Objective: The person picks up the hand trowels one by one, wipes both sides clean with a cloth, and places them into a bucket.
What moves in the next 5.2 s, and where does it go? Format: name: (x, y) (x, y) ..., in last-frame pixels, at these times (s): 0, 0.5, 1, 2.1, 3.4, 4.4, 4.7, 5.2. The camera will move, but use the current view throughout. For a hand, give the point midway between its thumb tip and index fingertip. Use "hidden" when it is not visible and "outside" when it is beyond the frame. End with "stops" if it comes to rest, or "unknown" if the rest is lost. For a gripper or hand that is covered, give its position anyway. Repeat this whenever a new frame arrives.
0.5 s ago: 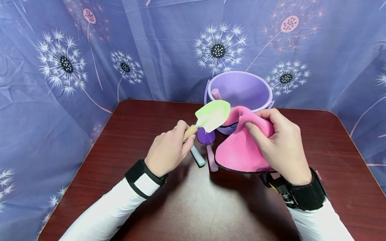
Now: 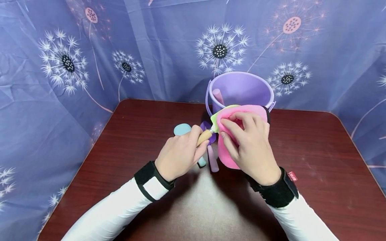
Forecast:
pink cloth with black edging: (235, 136) (232, 139) (239, 144) (238, 145) (232, 149) (236, 144) (229, 146) (231, 147)
right hand: (224, 127) (222, 126) (246, 115) (241, 121) (232, 126) (238, 118) (222, 125) (228, 122)

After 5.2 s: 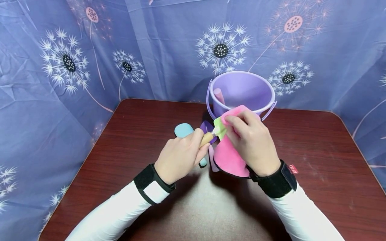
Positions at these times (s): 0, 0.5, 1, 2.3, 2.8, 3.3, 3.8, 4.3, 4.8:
green trowel with wooden handle: (218, 131) (218, 131) (216, 126) (216, 129) (219, 132) (216, 135) (213, 129) (206, 123) (213, 126)
pink cloth with black edging: (232, 147) (243, 143) (229, 150) (244, 142) (233, 146) (228, 148) (250, 143) (247, 148) (223, 155)
right hand: (229, 122) (247, 115) (224, 132) (250, 117) (229, 125) (224, 131) (255, 114) (253, 121) (224, 133)

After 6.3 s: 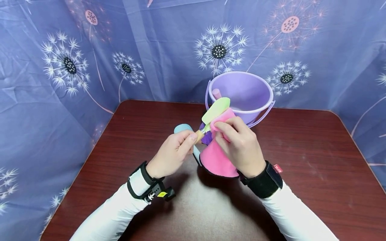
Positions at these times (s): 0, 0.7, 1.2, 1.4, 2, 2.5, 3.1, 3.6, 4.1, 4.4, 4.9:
green trowel with wooden handle: (207, 125) (209, 127) (206, 122) (206, 124) (209, 131) (209, 130) (206, 131) (211, 135) (213, 135) (213, 133) (206, 130)
pink cloth with black edging: (218, 148) (227, 141) (214, 156) (216, 156) (231, 142) (230, 143) (218, 153) (224, 147) (235, 140) (228, 143) (220, 150)
left hand: (200, 142) (200, 142) (198, 139) (200, 139) (202, 146) (202, 145) (203, 144) (204, 148) (205, 150) (206, 147) (203, 143)
right hand: (218, 128) (233, 115) (217, 134) (218, 134) (236, 114) (228, 118) (214, 134) (227, 118) (239, 109) (226, 119) (216, 133)

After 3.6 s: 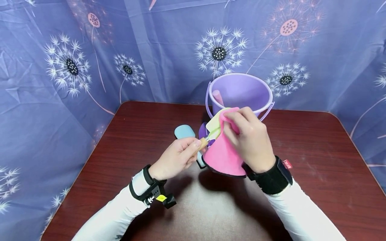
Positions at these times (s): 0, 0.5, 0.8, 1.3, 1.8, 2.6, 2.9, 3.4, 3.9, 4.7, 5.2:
green trowel with wooden handle: (212, 135) (213, 135) (213, 134) (207, 131) (210, 131) (206, 123) (202, 117) (198, 109) (205, 96) (223, 87) (233, 100)
pink cloth with black edging: (224, 147) (235, 140) (228, 143) (220, 150) (229, 145) (217, 156) (221, 156) (235, 157) (245, 157) (251, 159) (251, 161)
left hand: (204, 149) (206, 150) (207, 147) (204, 143) (203, 145) (201, 140) (196, 134) (192, 123) (195, 104) (222, 85) (236, 89)
right hand: (227, 118) (239, 109) (226, 119) (216, 133) (230, 120) (220, 132) (226, 133) (243, 131) (254, 132) (258, 135) (257, 137)

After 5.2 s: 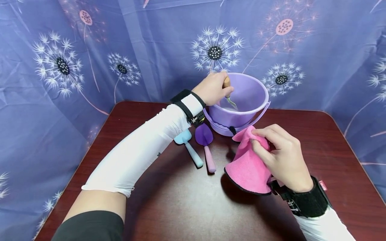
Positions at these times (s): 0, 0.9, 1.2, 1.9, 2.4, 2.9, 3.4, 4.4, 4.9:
green trowel with wooden handle: (229, 100) (230, 107) (230, 108) hidden hidden hidden hidden hidden hidden
left hand: (232, 89) (235, 99) (234, 100) (232, 101) (233, 92) (219, 87) (198, 130) (195, 155) (185, 149)

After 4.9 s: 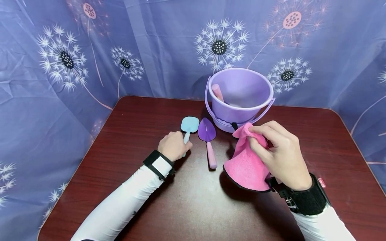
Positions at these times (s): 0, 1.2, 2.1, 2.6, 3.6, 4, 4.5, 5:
light blue trowel: (188, 134) (181, 115) (209, 125) (211, 129) (215, 130) stops
pink cloth with black edging: (247, 159) (241, 151) (228, 149) (222, 150) (231, 144) (227, 144) (234, 143) (237, 144)
left hand: (187, 146) (175, 129) (194, 138) (199, 142) (203, 143) stops
right hand: (251, 134) (249, 126) (227, 126) (220, 126) (236, 113) (224, 121) (241, 113) (242, 114)

